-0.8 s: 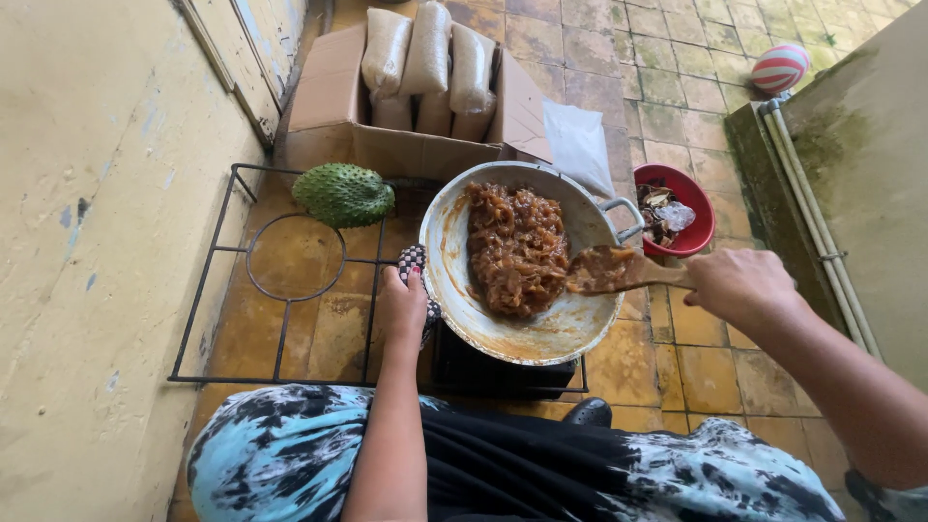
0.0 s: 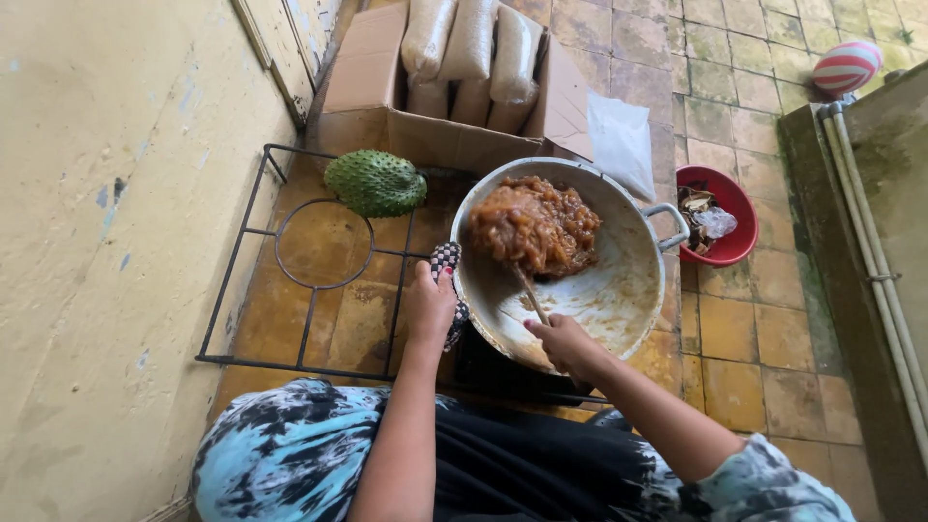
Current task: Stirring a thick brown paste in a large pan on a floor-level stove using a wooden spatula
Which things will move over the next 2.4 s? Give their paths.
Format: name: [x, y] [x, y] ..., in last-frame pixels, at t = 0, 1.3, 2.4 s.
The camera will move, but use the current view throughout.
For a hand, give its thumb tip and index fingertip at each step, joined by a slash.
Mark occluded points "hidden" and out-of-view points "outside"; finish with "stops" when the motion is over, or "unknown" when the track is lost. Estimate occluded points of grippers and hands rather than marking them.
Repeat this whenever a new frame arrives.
wooden spatula: [534, 302] [607, 322] [619, 312]
left hand: [448, 269]/[437, 275] [442, 280]/[433, 280] [449, 293]/[440, 287]
right hand: [533, 322]/[543, 335] [648, 347]/[664, 367] [641, 344]/[638, 370]

